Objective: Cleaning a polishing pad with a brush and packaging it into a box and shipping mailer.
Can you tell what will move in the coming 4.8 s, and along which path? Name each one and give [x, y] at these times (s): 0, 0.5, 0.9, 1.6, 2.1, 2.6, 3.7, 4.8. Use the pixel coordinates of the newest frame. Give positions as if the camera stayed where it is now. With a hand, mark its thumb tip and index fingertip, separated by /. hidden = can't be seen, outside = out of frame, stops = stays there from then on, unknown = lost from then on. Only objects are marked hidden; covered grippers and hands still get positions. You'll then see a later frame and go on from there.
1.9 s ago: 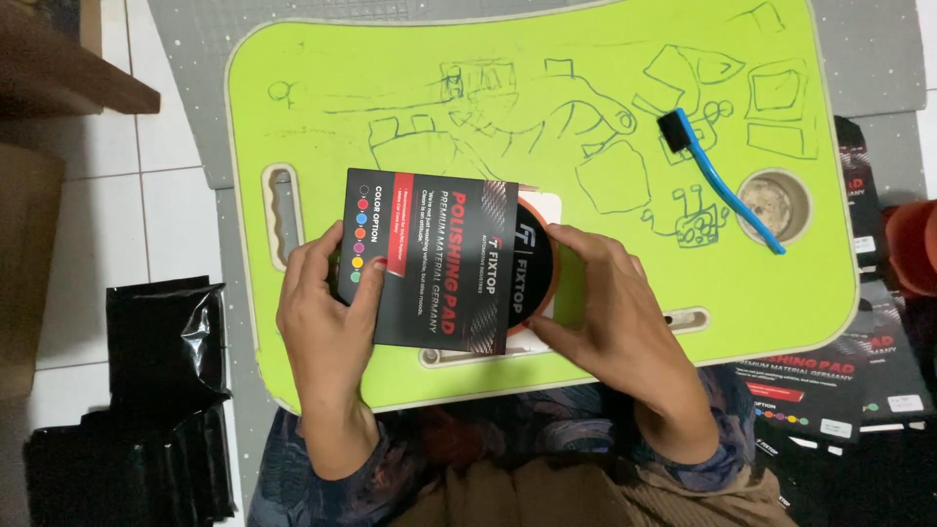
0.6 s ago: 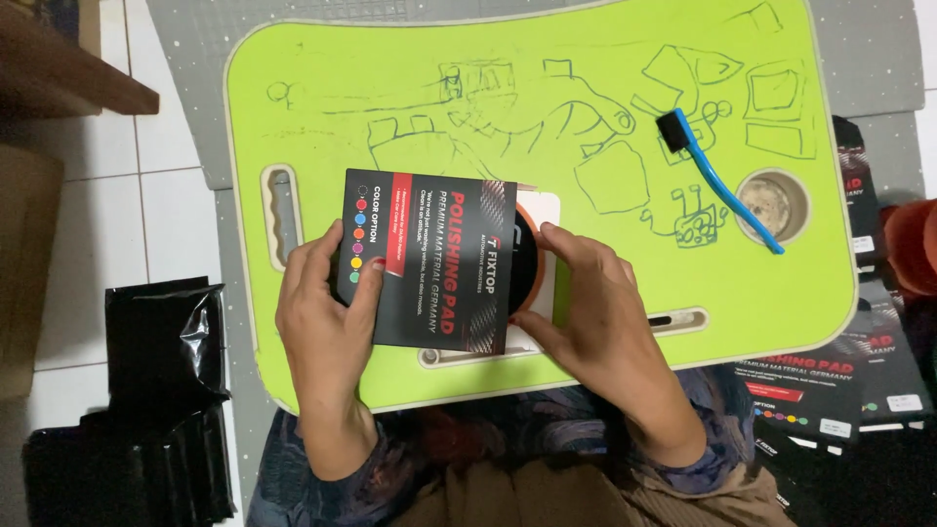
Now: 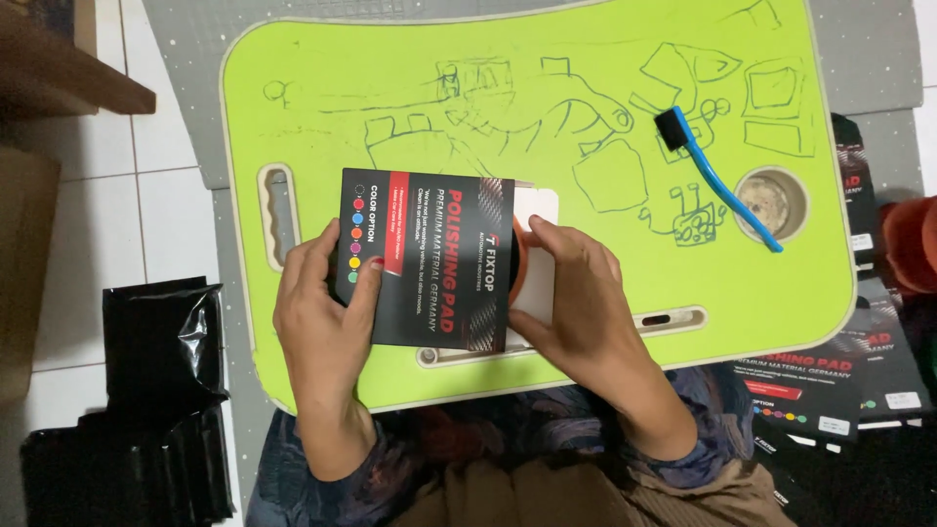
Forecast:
black Fixtop polishing pad box: [426, 261] [443, 266] [451, 266] [467, 270] [569, 315] [564, 348] [581, 326] [590, 364]
left hand: [369, 263]/[333, 227] [383, 268]/[347, 227] [370, 265]/[339, 216] [387, 271]/[348, 228] [461, 336]/[430, 300] [447, 369]/[465, 314] [521, 372]/[464, 309] [391, 413]/[464, 379]
right hand: [510, 315]/[534, 225] [505, 319]/[541, 220] [573, 271]/[577, 208] [564, 294]/[575, 227] [695, 358]/outside [705, 377]/[681, 284] [706, 404]/[807, 330] [858, 469]/[723, 383]

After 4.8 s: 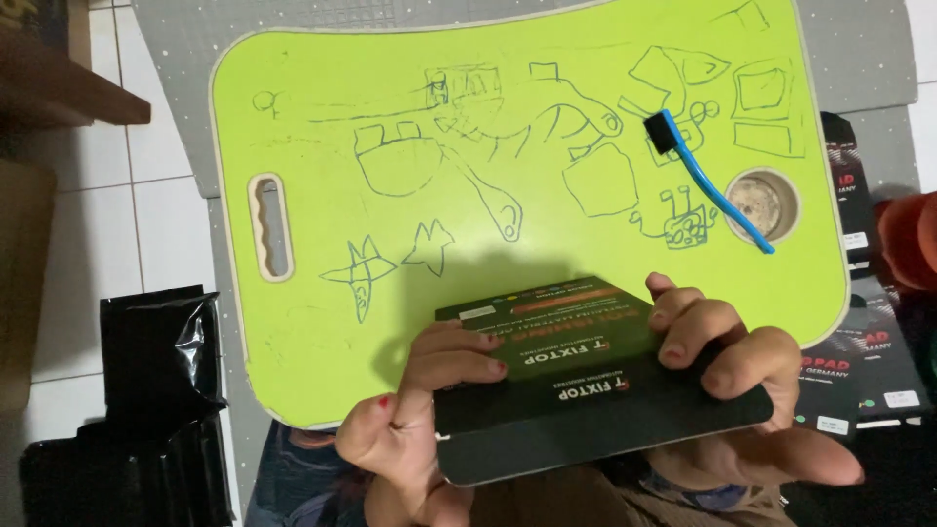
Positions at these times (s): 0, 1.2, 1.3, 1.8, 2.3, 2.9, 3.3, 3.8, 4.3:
black Fixtop polishing pad box: [578, 366] [550, 335] [547, 334] [550, 332] [547, 322] [545, 386] [552, 408] [512, 322] [569, 348]
left hand: [382, 418]/[454, 382] [441, 428]/[457, 397] [440, 424]/[460, 394] [471, 418]/[455, 378] [460, 384]/[462, 372] [542, 469]/[478, 425] [532, 458]/[484, 420] [501, 322]/[478, 264] [513, 328]/[481, 274]
right hand: [845, 468]/[713, 383] [695, 364]/[696, 351] [700, 361]/[693, 350] [686, 349]/[677, 338] [649, 346]/[658, 328] [598, 460]/[620, 394] [622, 452]/[625, 395] [573, 266]/[584, 194] [550, 364]/[583, 317]

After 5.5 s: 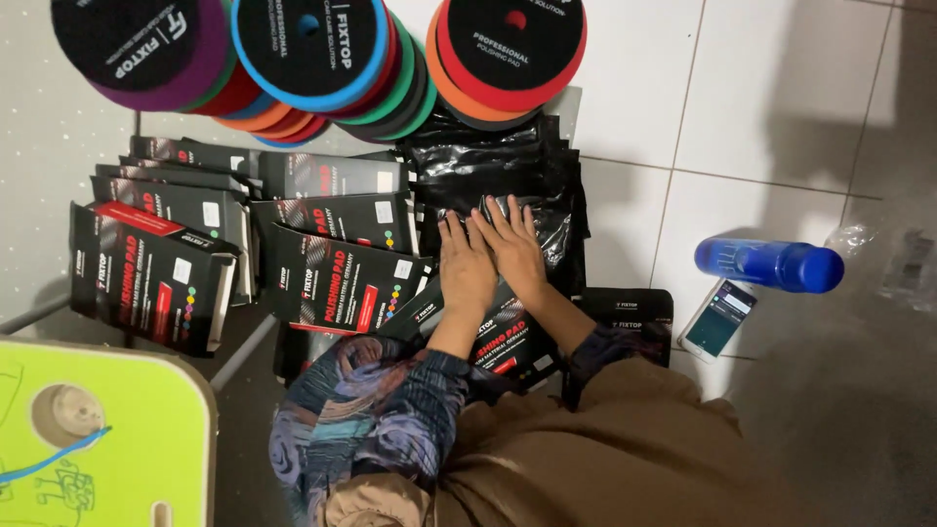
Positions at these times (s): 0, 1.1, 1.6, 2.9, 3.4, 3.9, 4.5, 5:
black plastic mailer bag: [495, 190] outside outside outside outside outside outside outside
left hand: [476, 252]/[468, 219] outside outside outside outside outside outside outside
right hand: [486, 239]/[470, 212] outside outside outside outside outside outside outside

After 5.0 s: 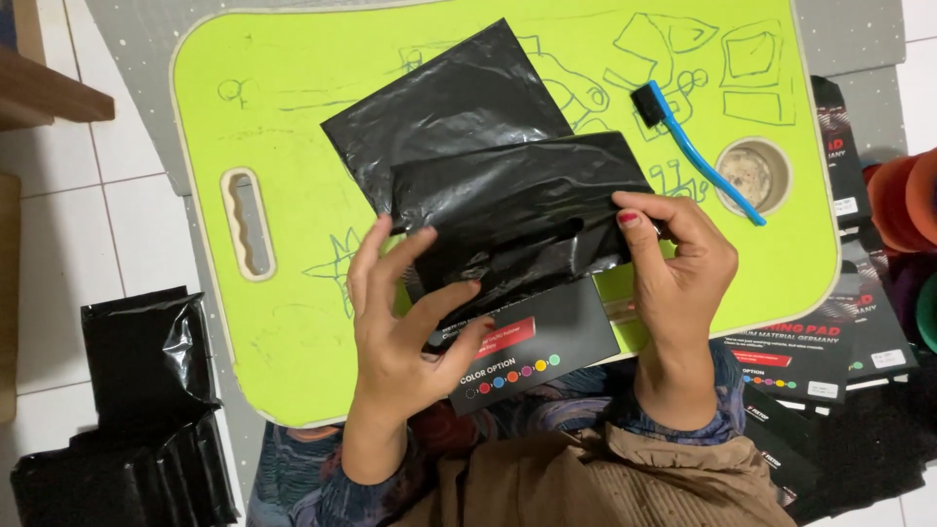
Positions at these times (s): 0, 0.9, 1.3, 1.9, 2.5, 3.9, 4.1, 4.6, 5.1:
black Fixtop polishing pad box: [524, 334] [524, 334] [521, 340] [707, 187] [684, 185] [589, 254] [590, 258] [588, 252] [567, 239]
black plastic mailer bag: [486, 183] [456, 178] [471, 183] [416, 140] [442, 170] [400, 140] [401, 141] [413, 128] [404, 129]
left hand: [483, 308]/[472, 293] [391, 279]/[395, 283] [383, 283]/[382, 295] [432, 298]/[432, 272] [370, 269]/[377, 263] [421, 263]/[442, 247] [423, 271]/[444, 246] [429, 281]/[448, 245] [414, 289]/[435, 249]
right hand: [631, 205]/[623, 198] [598, 227]/[588, 175] [569, 272]/[580, 181] [823, 214]/[787, 172] [745, 295]/[760, 116] [654, 240]/[703, 141] [659, 238]/[677, 171] [682, 231]/[707, 168] [643, 226]/[686, 179]

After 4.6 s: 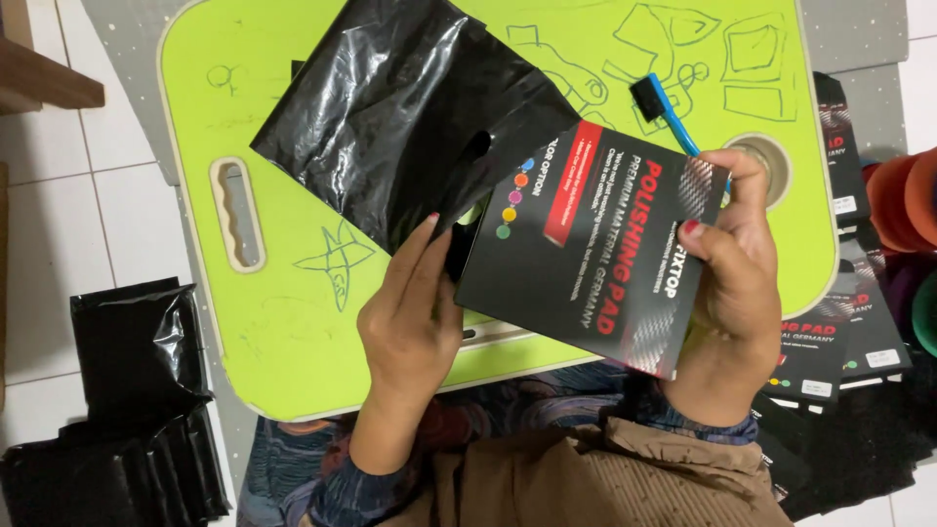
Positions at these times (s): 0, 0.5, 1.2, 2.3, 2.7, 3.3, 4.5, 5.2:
black Fixtop polishing pad box: [589, 246] [568, 232] [570, 272] [561, 282] [554, 275] [551, 274] [540, 280] [538, 284]
black plastic mailer bag: [413, 117] [403, 117] [459, 120] [459, 150] [461, 147] [464, 145] [476, 156] [461, 160]
left hand: [426, 273]/[446, 237] [410, 282]/[432, 240] [452, 269]/[479, 254] [434, 279]/[433, 239] [442, 276]/[436, 270] [450, 285]/[440, 274] [456, 290]/[446, 275] [476, 303]/[474, 289]
right hand: [684, 226]/[711, 163] [644, 221]/[689, 174] [666, 243]/[673, 181] [632, 245]/[641, 180] [627, 248]/[637, 163] [627, 245]/[642, 174] [622, 239]/[646, 194] [597, 252]/[627, 180]

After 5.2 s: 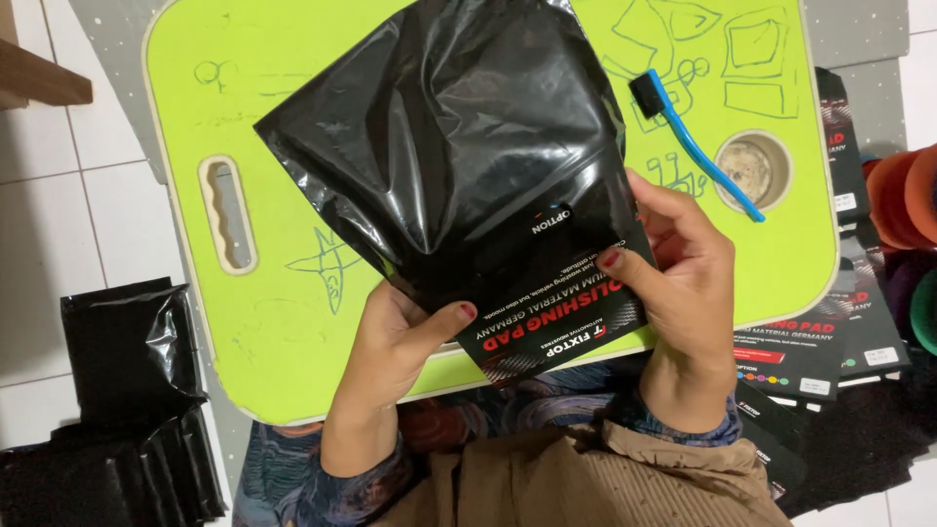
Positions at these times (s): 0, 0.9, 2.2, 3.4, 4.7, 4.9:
black Fixtop polishing pad box: [536, 285] [521, 252] [530, 271] hidden hidden hidden
black plastic mailer bag: [457, 158] [428, 140] [457, 191] [395, 151] [489, 206] [484, 202]
left hand: [473, 304]/[471, 290] [415, 266]/[397, 220] [428, 277]/[403, 212] [502, 322]/[480, 243] [586, 469]/[562, 311] [490, 317]/[470, 253]
right hand: [596, 252]/[627, 178] [597, 272]/[632, 152] [560, 293]/[609, 197] [538, 310]/[529, 308] [515, 370]/[538, 372] [517, 389]/[545, 383]

